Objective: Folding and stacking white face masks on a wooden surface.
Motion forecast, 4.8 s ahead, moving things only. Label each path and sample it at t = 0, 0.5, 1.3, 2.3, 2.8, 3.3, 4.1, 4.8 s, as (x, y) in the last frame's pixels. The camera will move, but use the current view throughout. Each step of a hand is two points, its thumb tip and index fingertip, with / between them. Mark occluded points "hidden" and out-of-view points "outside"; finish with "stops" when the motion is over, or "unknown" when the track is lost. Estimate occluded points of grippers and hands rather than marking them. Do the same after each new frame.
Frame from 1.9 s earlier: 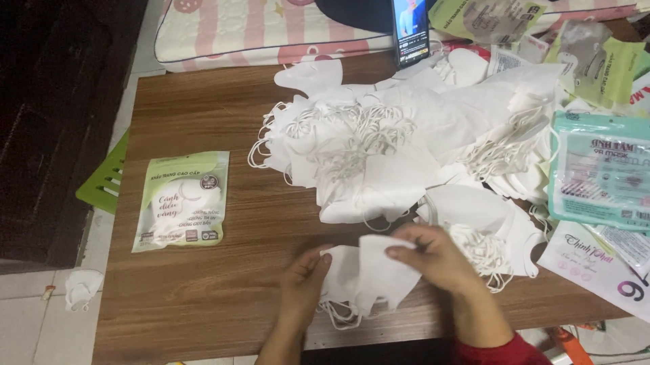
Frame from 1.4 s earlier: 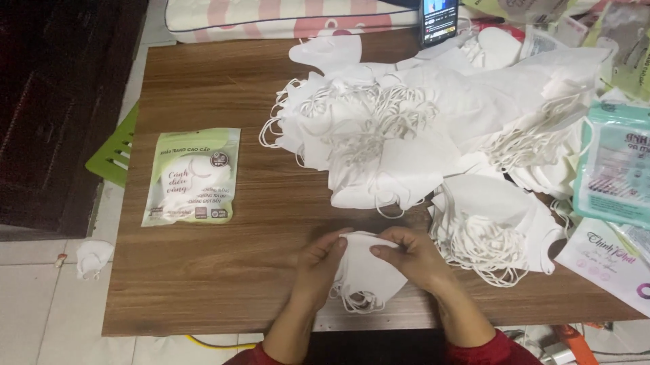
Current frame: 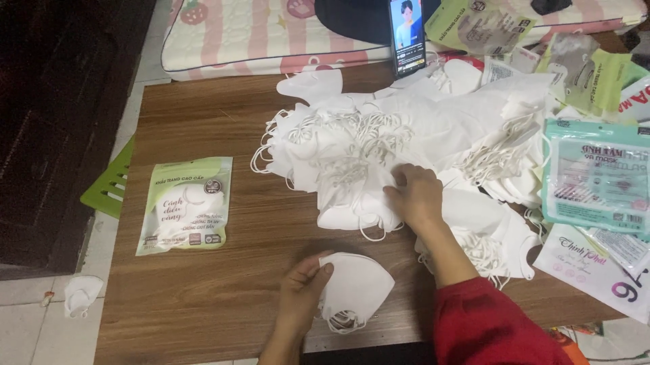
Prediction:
stack of folded white face masks: (355, 288) (353, 287) (341, 283) (349, 289) (348, 292) (348, 284) (352, 299) (314, 274)
white face mask: (386, 190) (398, 182) (406, 208) (351, 286) (350, 289) hidden hidden hidden
white face mask: hidden hidden (396, 229) (400, 219) (400, 219) (398, 221) (361, 298) hidden
left hand: (330, 270)/(331, 254) (326, 268)/(328, 254) (316, 266)/(317, 252) (328, 271)/(329, 253) (333, 281)/(327, 246) (328, 276)/(317, 242) (335, 282)/(340, 275) (286, 269)/(290, 267)
right hand: (390, 192)/(397, 174) (406, 193)/(410, 185) (415, 219)/(414, 210) (357, 262)/(357, 259) (357, 275)/(354, 263) (405, 211)/(408, 192) (363, 269)/(358, 266) (364, 210)/(390, 183)

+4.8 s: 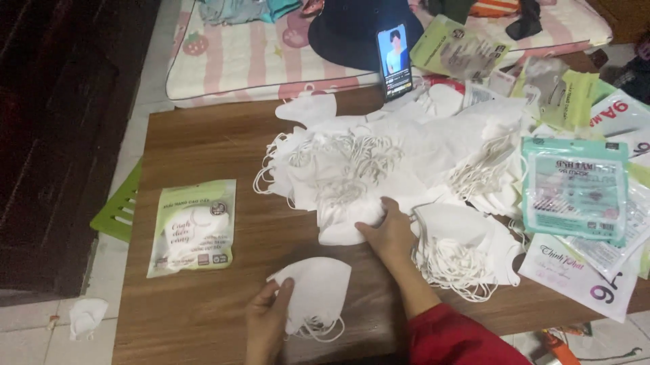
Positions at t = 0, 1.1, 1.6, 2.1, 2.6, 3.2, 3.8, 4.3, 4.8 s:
stack of folded white face masks: (314, 292) (304, 288) (321, 286) (322, 278) (345, 287) (351, 291) (332, 282) (334, 285) (325, 280)
small bunch of white face masks: (350, 221) (388, 214) (379, 215) stops
white face mask: hidden hidden (388, 219) (390, 234) (361, 283) (356, 288) hidden hidden hidden
white face mask: hidden hidden hidden hidden hidden hidden (382, 221) (383, 221) (388, 236)
left hand: (286, 288)/(291, 285) (276, 281)/(280, 277) (293, 277)/(298, 275) (300, 269)/(305, 268) (319, 270)/(325, 269) (330, 279)/(334, 273) (313, 276)/(316, 267) (313, 278)/(317, 272) (308, 275)/(313, 270)
right hand: (360, 228)/(384, 202) (397, 204)/(403, 189) (393, 225)/(401, 203) (399, 232)/(405, 213) (372, 272)/(369, 266) (364, 279)/(360, 271) (391, 223)/(400, 201) (392, 220)/(402, 200) (409, 228)/(410, 223)

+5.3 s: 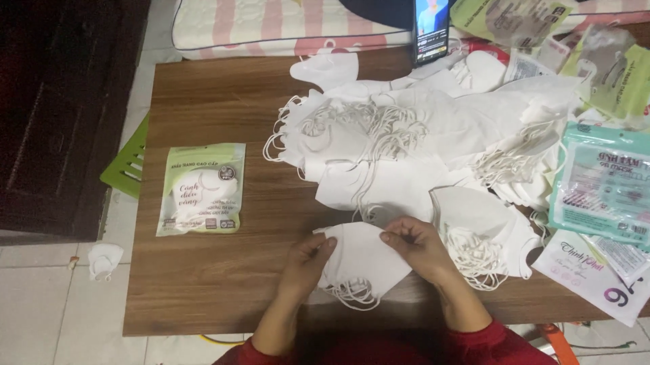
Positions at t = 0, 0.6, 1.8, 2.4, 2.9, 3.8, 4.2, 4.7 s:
white face mask: hidden hidden (398, 193) (385, 243) (362, 261) hidden hidden hidden
white face mask: hidden hidden hidden hidden hidden (396, 193) (392, 196) (371, 259)
right hand: (385, 238)/(383, 237) (377, 242)/(376, 240) (407, 196)/(417, 176) (402, 224)/(400, 218) (377, 243)/(374, 235) (407, 201)/(418, 179) (412, 198)/(417, 187) (392, 240)/(389, 237)

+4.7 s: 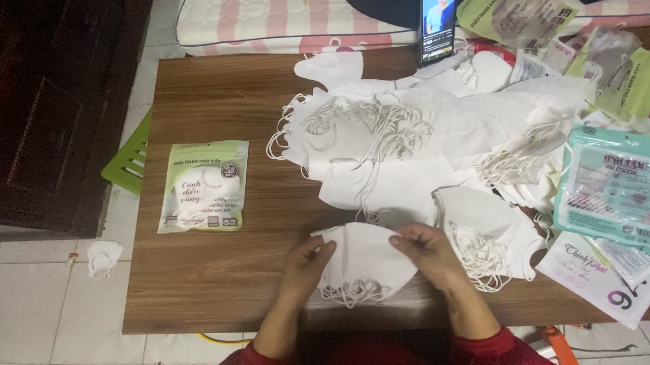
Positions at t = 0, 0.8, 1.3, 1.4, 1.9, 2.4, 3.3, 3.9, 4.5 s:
white face mask: hidden hidden (396, 196) (397, 196) (394, 199) (370, 261) (362, 268) hidden hidden
white face mask: hidden hidden hidden hidden hidden hidden hidden (394, 198) (387, 258)
left hand: (331, 248)/(335, 241) (335, 253)/(341, 248) (334, 254)/(338, 246) (333, 254)/(337, 246) (330, 252)/(333, 246) (333, 250)/(337, 244) (338, 257)/(341, 254) (328, 256)/(332, 252) (333, 251)/(335, 244)
right hand: (395, 241)/(392, 238) (380, 250)/(377, 245) (404, 206)/(411, 191) (411, 205)/(421, 184) (417, 203)/(420, 195) (389, 246)/(385, 240) (378, 253)/(376, 248) (404, 208)/(418, 181) (404, 238)/(403, 232)

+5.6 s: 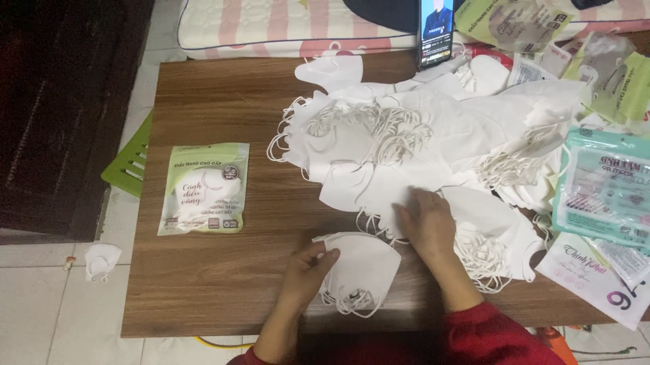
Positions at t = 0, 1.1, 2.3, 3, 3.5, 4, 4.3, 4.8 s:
stack of folded white face masks: (360, 270) (347, 268) (363, 268) (371, 266) (392, 244) (391, 243) (374, 248) (368, 270)
white face mask: (394, 205) (390, 244) (366, 264) hidden hidden hidden hidden hidden
white face mask: hidden hidden (396, 207) (396, 203) (460, 188) (457, 201) (451, 224) (399, 270)
left hand: (334, 255)/(338, 250) (333, 253)/(337, 247) (339, 253)/(341, 245) (346, 249)/(347, 243) (371, 226)/(374, 224) (373, 228)/(374, 222) (346, 232)/(353, 217) (350, 246)/(357, 231)
right hand: (398, 209)/(413, 191) (411, 234)/(405, 215) (407, 211)/(418, 189) (411, 205)/(418, 191) (477, 206)/(498, 193) (482, 202)/(491, 195) (480, 223)/(481, 214) (420, 257)/(416, 252)

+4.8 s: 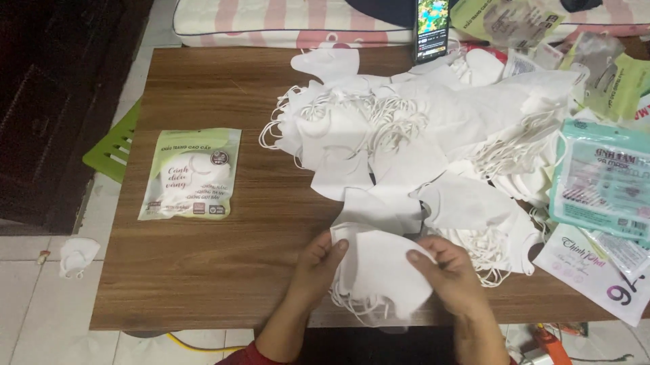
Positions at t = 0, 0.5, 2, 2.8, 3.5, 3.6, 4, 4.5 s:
stack of folded white face masks: (361, 272) (370, 274) (303, 239) (313, 245) (314, 245) (311, 243) (326, 248) (318, 251)
white face mask: (391, 272) (375, 272) hidden hidden hidden hidden hidden hidden
white face mask: (380, 211) (380, 211) (370, 210) (376, 213) (380, 217) (384, 223) (361, 273) (329, 260)
left hand: (343, 247)/(350, 233) (349, 258)/(355, 242) (286, 242)/(286, 228) (297, 247)/(298, 234) (301, 248)/(304, 234) (300, 247)/(302, 233) (319, 265)/(322, 243) (296, 252)/(299, 244)
right hand: (413, 258)/(409, 254) (394, 260)/(392, 256) (379, 227)/(392, 204) (398, 223)/(403, 207) (412, 224)/(414, 217) (416, 226)/(418, 220) (384, 251)/(385, 247) (382, 224)/(394, 201)

